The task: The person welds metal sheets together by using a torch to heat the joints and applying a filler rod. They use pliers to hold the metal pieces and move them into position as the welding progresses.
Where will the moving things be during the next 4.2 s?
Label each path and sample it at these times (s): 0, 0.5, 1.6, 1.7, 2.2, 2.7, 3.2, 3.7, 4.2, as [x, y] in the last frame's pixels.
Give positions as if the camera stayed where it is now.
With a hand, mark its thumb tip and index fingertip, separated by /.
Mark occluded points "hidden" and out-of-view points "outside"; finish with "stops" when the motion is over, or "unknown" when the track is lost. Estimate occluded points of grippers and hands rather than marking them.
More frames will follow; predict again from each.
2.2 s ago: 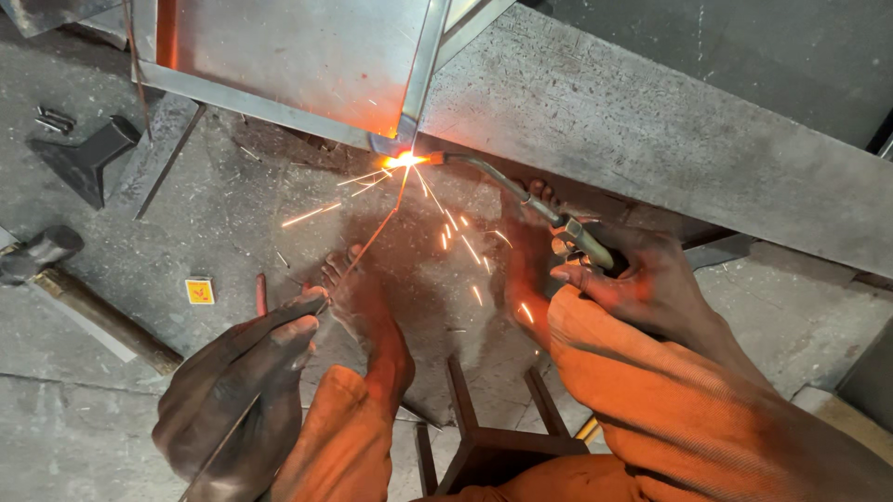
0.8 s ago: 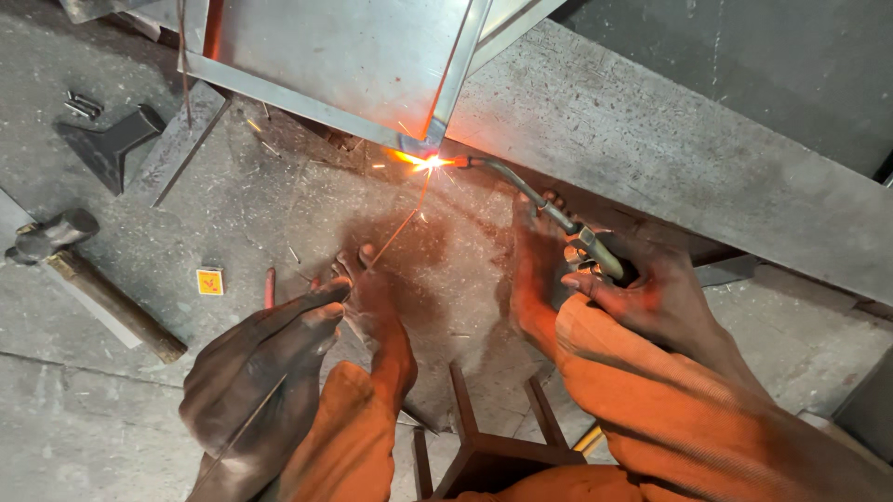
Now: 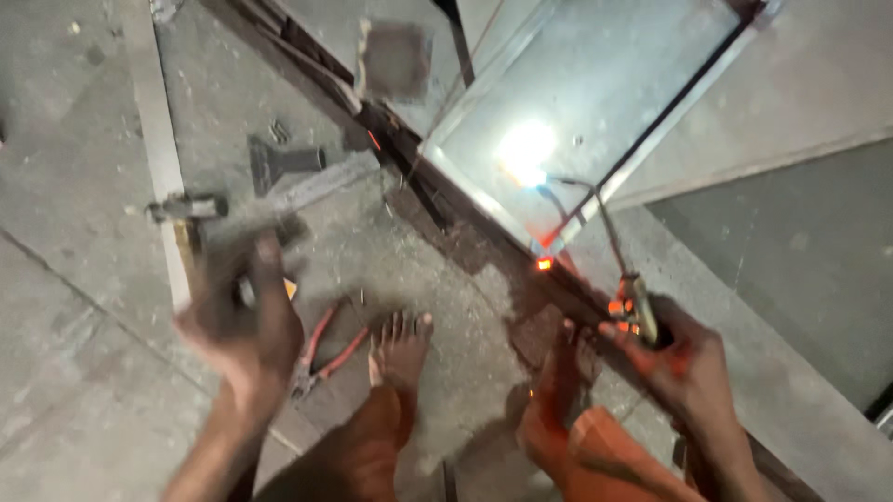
gas welding torch: [624, 272] [716, 297] [773, 343] [770, 347] [838, 323] outside outside outside [874, 389]
thin filler rod: [315, 335] [253, 323] [252, 272] [271, 253] [271, 253] hidden hidden hidden hidden
red-handled pliers: [320, 360] [320, 360] [320, 360] [320, 360] [327, 345] [685, 133] [626, 163] [637, 182] [556, 106]
rectangular sheet-metal tray: [593, 105] [593, 105] [593, 105] [593, 105] [593, 105] [593, 105] [640, 108] [638, 125] [552, 61]
left hand: [266, 239]/[263, 232] [324, 261]/[332, 251] [316, 247]/[313, 247] [331, 273]/[321, 276] [312, 324]/[297, 315] [608, 142]/[589, 134] [621, 119]/[614, 65] [627, 121]/[635, 87] [508, 3]/[503, 2]
right hand: [616, 331]/[632, 299] [678, 353]/[706, 326] [719, 361]/[742, 351] [718, 357]/[740, 346] [766, 386]/[802, 370] [813, 414]/[839, 415] [839, 424]/[833, 443] [843, 439]/[856, 432] [807, 434]/[817, 422]

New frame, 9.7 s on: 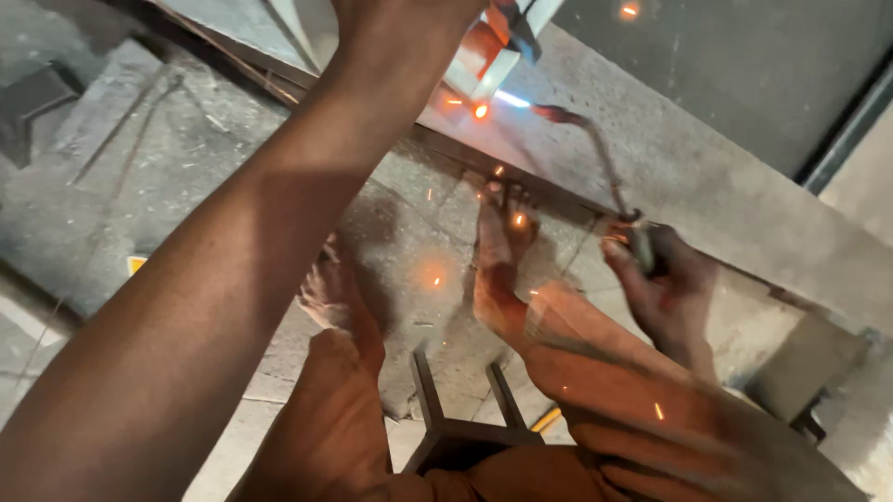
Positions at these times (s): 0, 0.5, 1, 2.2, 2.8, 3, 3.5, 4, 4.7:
gas welding torch: [622, 209] [723, 178] [732, 163] [789, 113] outside [539, 66] [583, 171] [568, 182] [559, 192]
thin filler rod: hidden hidden [96, 236] [96, 236] [96, 236] [54, 268] [26, 256] [146, 338] [130, 289]
red-handled pliers: hidden [395, 68] [434, 60] outside [257, 364] stops
rectangular sheet-metal tray: hidden [439, 22] [433, 23] outside stops
right hand: [611, 243]/[627, 238] [681, 222]/[690, 229] [677, 204]/[687, 205] [720, 172]/[727, 156] [599, 98]/[613, 42] [557, 171]/[557, 100] [599, 235]/[593, 210] [580, 241]/[583, 221] [571, 246]/[575, 228]

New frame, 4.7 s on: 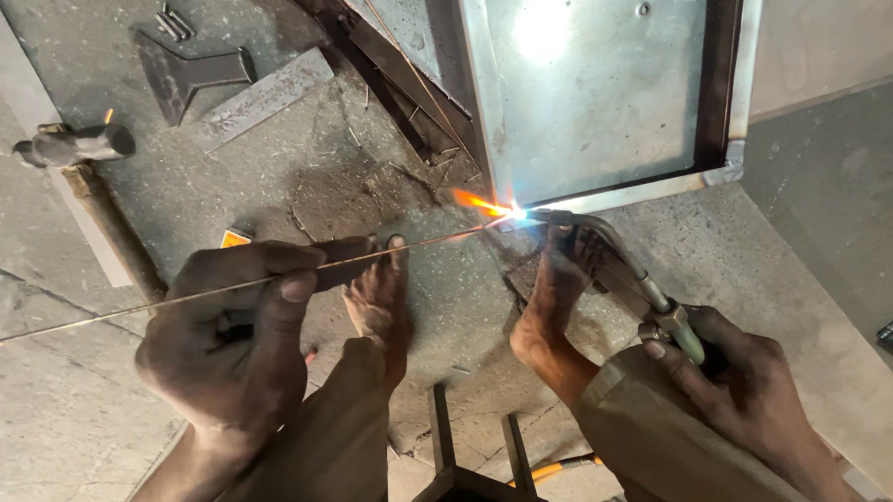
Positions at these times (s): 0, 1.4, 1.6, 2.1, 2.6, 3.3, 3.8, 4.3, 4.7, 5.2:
thin filler rod: [265, 280] [275, 278] [276, 277] [275, 275] [278, 276] [285, 274] [290, 272] stops
left hand: [296, 271]/[288, 262] [303, 267]/[302, 267] [300, 265]/[304, 261] [305, 263]/[303, 257] [305, 262]/[307, 254] [310, 259]/[316, 254] [309, 260]/[315, 250] [311, 259]/[314, 249] [316, 258]/[323, 245] [320, 260]/[321, 245]
right hand: [655, 350]/[660, 333] [652, 346]/[655, 321] stops

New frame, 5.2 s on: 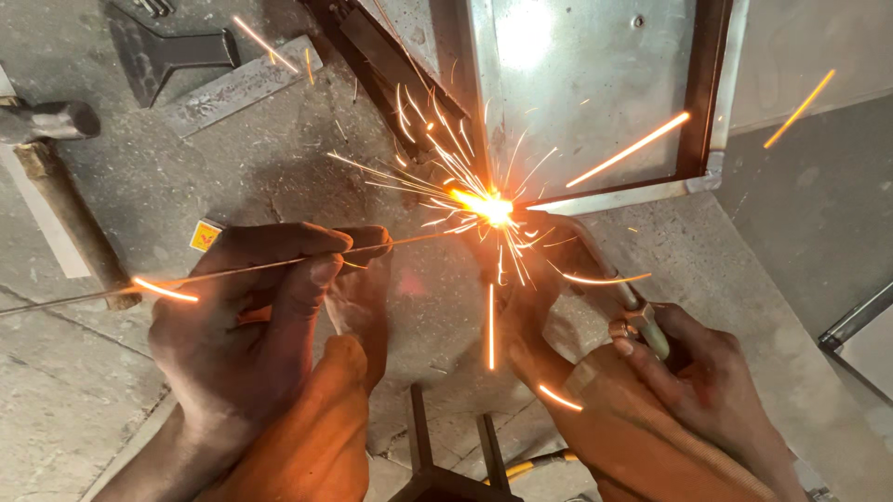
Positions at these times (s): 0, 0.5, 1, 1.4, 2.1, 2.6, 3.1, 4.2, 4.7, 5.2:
gas welding torch: [625, 291] [737, 263] [662, 338] [644, 346] [629, 338] [628, 335] stops
thin filler rod: [279, 264] [254, 229] [358, 314] [386, 349] [410, 352] [410, 351] [408, 352] [410, 349] [406, 343] [413, 346]
left hand: [313, 252]/[315, 237] [300, 217]/[304, 206] [406, 298]/[429, 287] [417, 319]/[451, 303] [430, 317]/[464, 309] [441, 313]/[462, 307] [442, 315]/[459, 304] [453, 309]/[472, 300] [450, 304]/[467, 300] [459, 306]/[474, 300]
right hand: [626, 346]/[626, 319] [694, 336]/[710, 302] [641, 380]/[665, 372] [580, 400]/[593, 384] [609, 364]/[645, 343] [607, 363]/[645, 342] [606, 362]/[641, 338] stops

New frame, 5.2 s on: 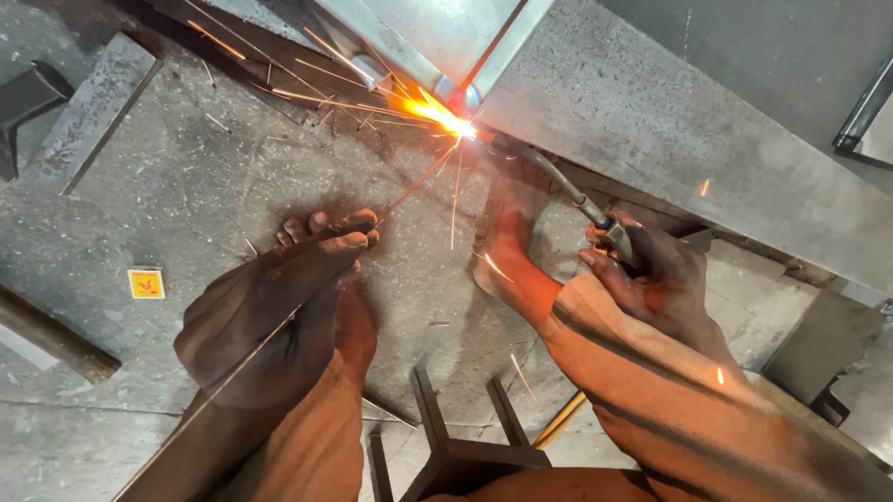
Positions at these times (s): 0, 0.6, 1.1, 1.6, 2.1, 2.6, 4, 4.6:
gas welding torch: [593, 212] [592, 210] [592, 209] [589, 208] [588, 208] [588, 208] [878, 116] outside
thin filler rod: [297, 310] [298, 307] [298, 306] [300, 300] [299, 299] [302, 298] hidden [81, 401]
left hand: [344, 249]/[346, 235] [345, 247]/[345, 233] [345, 239]/[353, 229] [349, 241]/[354, 227] [349, 246]/[354, 225] [353, 245]/[356, 225] [138, 71]/[179, 86] unknown
right hand: [587, 255]/[609, 218] [584, 253]/[601, 224] [586, 253]/[607, 220] [585, 252]/[604, 219] [584, 251]/[604, 216] [584, 253]/[603, 214] [766, 189]/[800, 173] [804, 178]/[835, 156]

